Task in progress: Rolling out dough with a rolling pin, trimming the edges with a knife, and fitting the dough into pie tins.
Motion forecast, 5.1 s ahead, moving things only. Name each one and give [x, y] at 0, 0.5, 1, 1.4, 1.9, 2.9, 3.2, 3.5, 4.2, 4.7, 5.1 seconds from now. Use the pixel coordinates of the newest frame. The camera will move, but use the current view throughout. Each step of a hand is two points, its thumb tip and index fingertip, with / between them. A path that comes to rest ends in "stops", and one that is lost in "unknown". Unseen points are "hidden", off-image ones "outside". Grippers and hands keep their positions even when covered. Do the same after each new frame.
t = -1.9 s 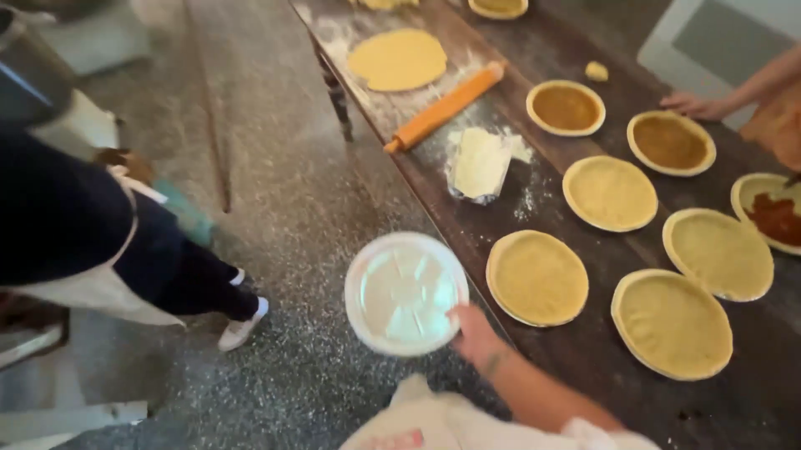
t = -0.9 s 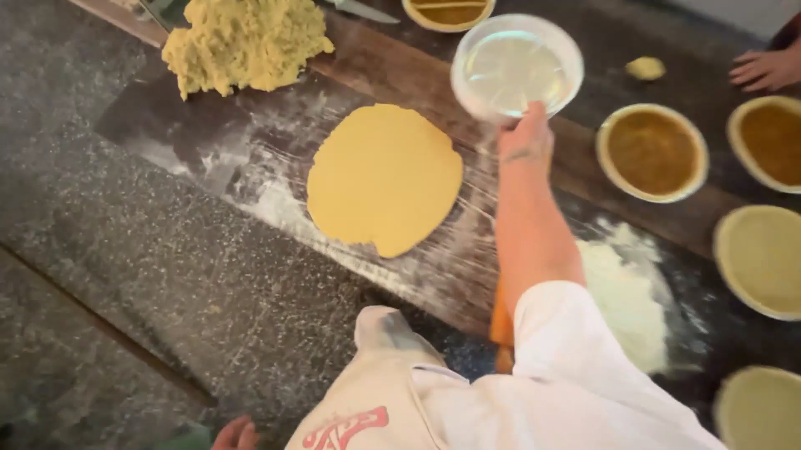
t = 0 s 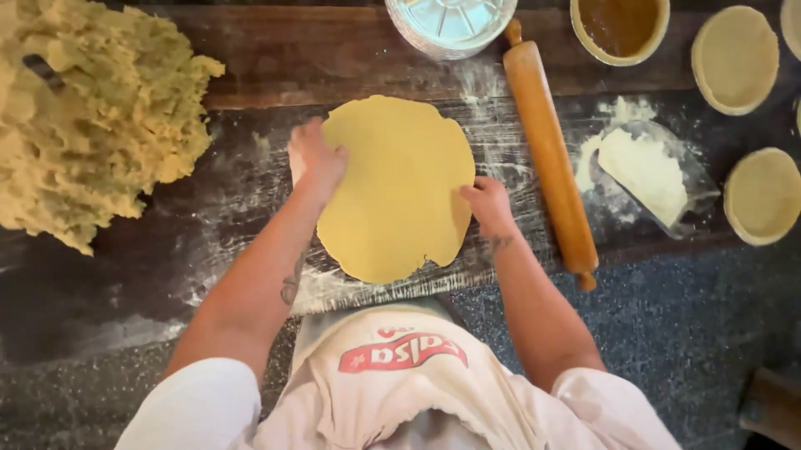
rolled dough sheet: [396, 188] [394, 189] [362, 207] [363, 209] [360, 215] [374, 180] stops
wooden rolling pin: [551, 156] [551, 156] [551, 156] [551, 156] [551, 156] [547, 142] [545, 146] [418, 214] [375, 169] [374, 213] [349, 153]
left hand: [339, 152]/[319, 126] [340, 171]/[337, 164] [299, 214]/[296, 219] [293, 209]/[295, 207] [296, 211]/[293, 211] [378, 258]/[369, 215] [373, 247]/[359, 215] [258, 221]/[265, 210] [232, 155]/[233, 166] [227, 202]/[229, 214] [201, 183]/[204, 184]
right hand: [467, 192]/[472, 183] [462, 199]/[467, 192] [415, 170]/[413, 168] [455, 221]/[456, 216] [437, 247]/[438, 240] [539, 191]/[570, 164] [532, 207]/[557, 184] [454, 252]/[462, 210] [515, 148]/[509, 160] [503, 180]/[503, 195] [478, 108]/[481, 122]

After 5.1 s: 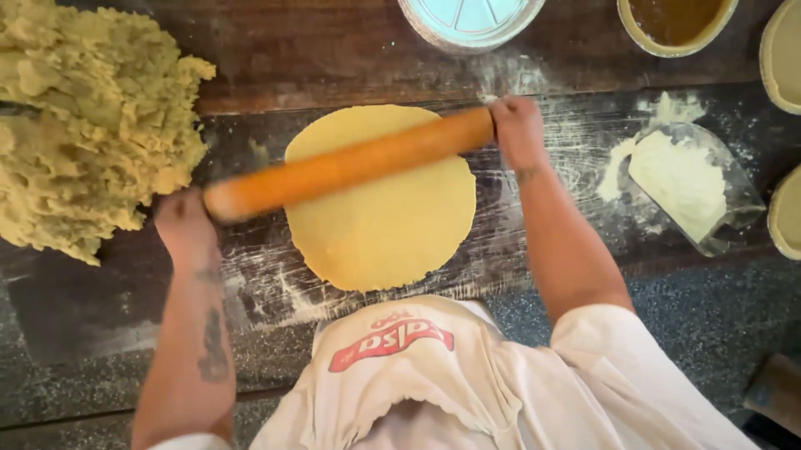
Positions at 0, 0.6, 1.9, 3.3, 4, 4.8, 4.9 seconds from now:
rolled dough sheet: [380, 200] [380, 200] [378, 198] [378, 207] [385, 200] [320, 183] [316, 197]
wooden rolling pin: [350, 164] [385, 230] [588, 194] [597, 211] stops
left hand: [197, 197]/[201, 196] [240, 251]/[245, 255] [315, 151]/[293, 123] [315, 224]/[313, 219] [384, 213]/[375, 171] [348, 126]/[373, 101] [342, 130]/[365, 103]
right hand: [495, 106]/[498, 123] [523, 171]/[521, 182] [565, 233]/[594, 210] [449, 209]/[451, 200] [482, 216]/[445, 212] [326, 197]/[316, 158] [404, 104]/[402, 91]

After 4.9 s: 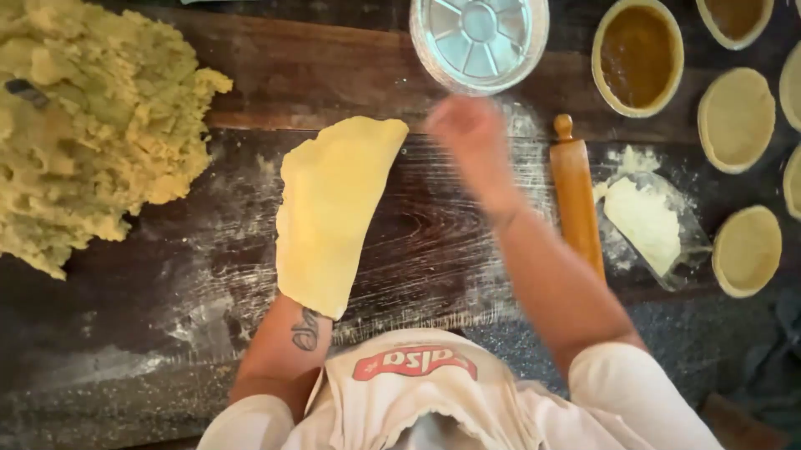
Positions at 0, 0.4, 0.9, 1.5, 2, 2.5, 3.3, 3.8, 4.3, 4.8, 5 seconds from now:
foil pie tin: hidden hidden [510, 36] [441, 241] [402, 234] hidden hidden hidden hidden hidden hidden
rolled dough sheet: [333, 210] [330, 207] [335, 203] [322, 223] [345, 236] [424, 227] [404, 227] stops
left hand: [364, 148]/[387, 126] [346, 155]/[361, 133] [361, 160]/[380, 132] [340, 194]/[374, 177] [341, 200]/[367, 183] [372, 223]/[340, 189] [322, 151]/[349, 163] [329, 134]/[364, 163] [345, 122]/[384, 156] [348, 113]/[388, 149] [354, 106]/[394, 146]
right hand: [429, 129]/[428, 117] [532, 59]/[534, 66] [585, 23]/[581, 38] [483, 272]/[483, 245] [454, 249]/[456, 229] [504, 232]/[480, 228] [364, 240]/[374, 197] [368, 258]/[352, 219] [368, 258]/[366, 209] [369, 255]/[369, 204] [369, 253]/[369, 201]

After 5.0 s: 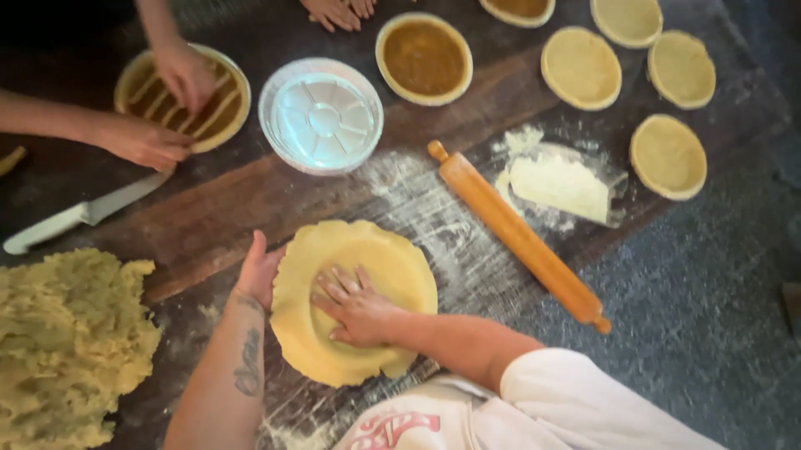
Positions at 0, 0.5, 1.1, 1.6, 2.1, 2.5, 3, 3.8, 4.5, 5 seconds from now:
rolled dough sheet: [354, 302] [356, 303] [337, 305] [339, 297] [343, 305] [334, 289] [323, 305] [299, 333] [304, 309] [315, 294]
small black-handled knife: outside outside outside outside outside outside outside outside [326, 287] [347, 364]
left hand: [256, 229]/[312, 238] [266, 226]/[320, 237] [217, 267]/[284, 252] [218, 283]/[283, 262] [206, 294]/[272, 268] [224, 299]/[273, 275] [220, 320]/[244, 293] [232, 353]/[236, 327] [287, 387]/[297, 357] [320, 372]/[320, 368]
right hand: [332, 337]/[311, 293] [333, 340]/[310, 298] [331, 352]/[298, 326] [315, 328]/[303, 279] [321, 336]/[293, 300] [320, 320]/[307, 277] [315, 346]/[279, 311] [82, 349]/[64, 316] [345, 265]/[334, 266] [352, 368]/[345, 365]

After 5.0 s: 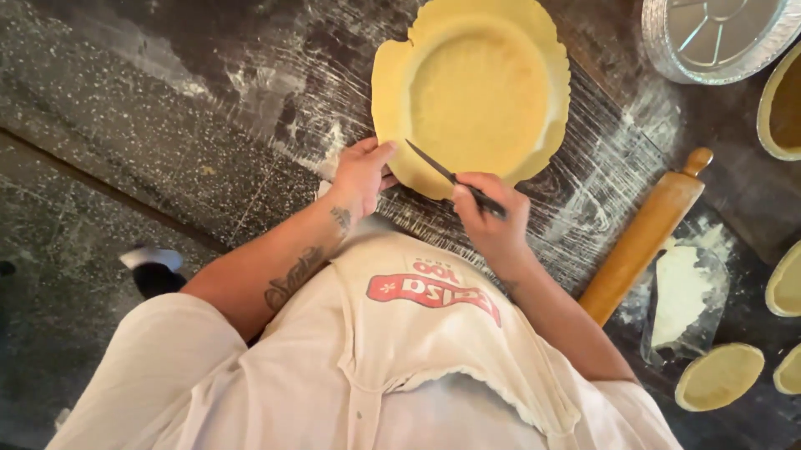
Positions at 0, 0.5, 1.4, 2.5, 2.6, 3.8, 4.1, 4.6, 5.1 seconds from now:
rolled dough sheet: [472, 98] [473, 98] [472, 102] [469, 114] [470, 115] [463, 108] [443, 103] [442, 107] [428, 108]
small black-handled knife: [456, 180] [438, 173] [459, 210] [515, 225] [524, 224] [568, 145] [552, 147] [549, 136] [533, 123]
left hand: [395, 145]/[393, 141] [390, 146]/[394, 144] [379, 140]/[382, 140] [508, 148]/[520, 89] [509, 147]/[520, 90] [480, 164]/[509, 119] [430, 175]/[478, 154] [473, 150]/[480, 86] [447, 163]/[481, 111]
right hand: [457, 188]/[458, 179] [437, 179]/[437, 169] [446, 211]/[446, 201] [506, 223]/[502, 221] [515, 220]/[513, 218] [561, 146]/[555, 154] [544, 151]/[544, 157] [543, 143]/[537, 152] [532, 132]/[523, 136]

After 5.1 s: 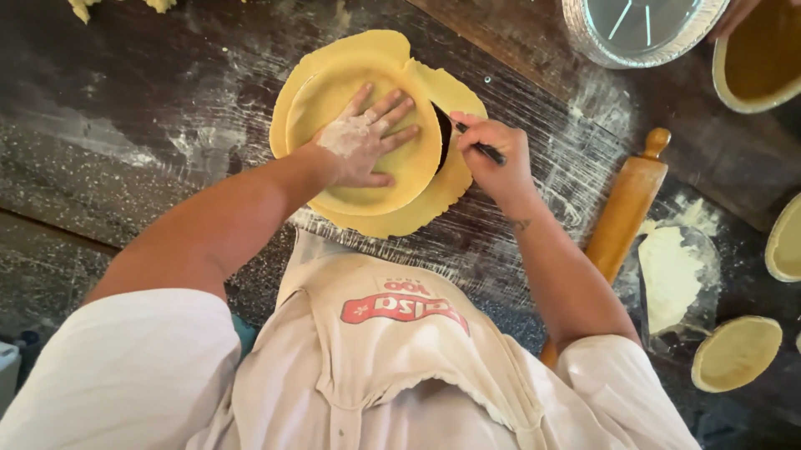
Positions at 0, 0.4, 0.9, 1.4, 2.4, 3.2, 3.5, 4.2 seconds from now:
foil pie tin: hidden hidden hidden [349, 145] [342, 145] [328, 147] [422, 145] [769, 141]
rolled dough sheet: [368, 134] [366, 137] [365, 138] [349, 144] [342, 143] [328, 147] [422, 145] [768, 140]
small black-handled knife: [467, 134] [474, 144] [451, 117] [416, 99] [356, 16] outside stops
left hand: [397, 184]/[422, 127] [426, 154]/[421, 88] [419, 174]/[416, 117] [390, 193]/[408, 138] [368, 181]/[382, 125] [282, 140]/[285, 106] [368, 127]/[380, 87] [457, 202]/[463, 191]
right hand: [467, 143]/[457, 149] [476, 151]/[460, 155] [451, 130]/[442, 135] [416, 114]/[407, 121] [366, 30]/outside [394, 124]/[366, 130] [505, 152]/[459, 136] [755, 281]/[760, 239]

